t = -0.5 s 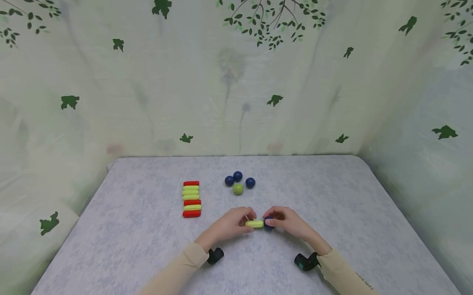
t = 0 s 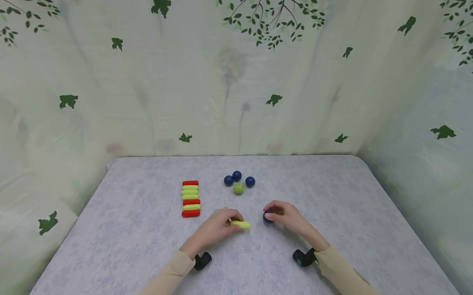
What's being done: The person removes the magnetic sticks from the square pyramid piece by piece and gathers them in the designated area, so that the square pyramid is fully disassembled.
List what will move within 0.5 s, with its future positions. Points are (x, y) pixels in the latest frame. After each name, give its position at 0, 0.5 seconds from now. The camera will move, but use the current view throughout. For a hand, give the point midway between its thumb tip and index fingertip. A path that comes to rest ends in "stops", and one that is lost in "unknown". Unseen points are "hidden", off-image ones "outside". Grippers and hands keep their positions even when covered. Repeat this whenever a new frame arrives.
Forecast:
yellow-green magnetic stick: (240, 224) (193, 216)
dark blue magnetic ball: (268, 216) (259, 202)
left hand: (237, 226) (188, 218)
right hand: (258, 212) (248, 199)

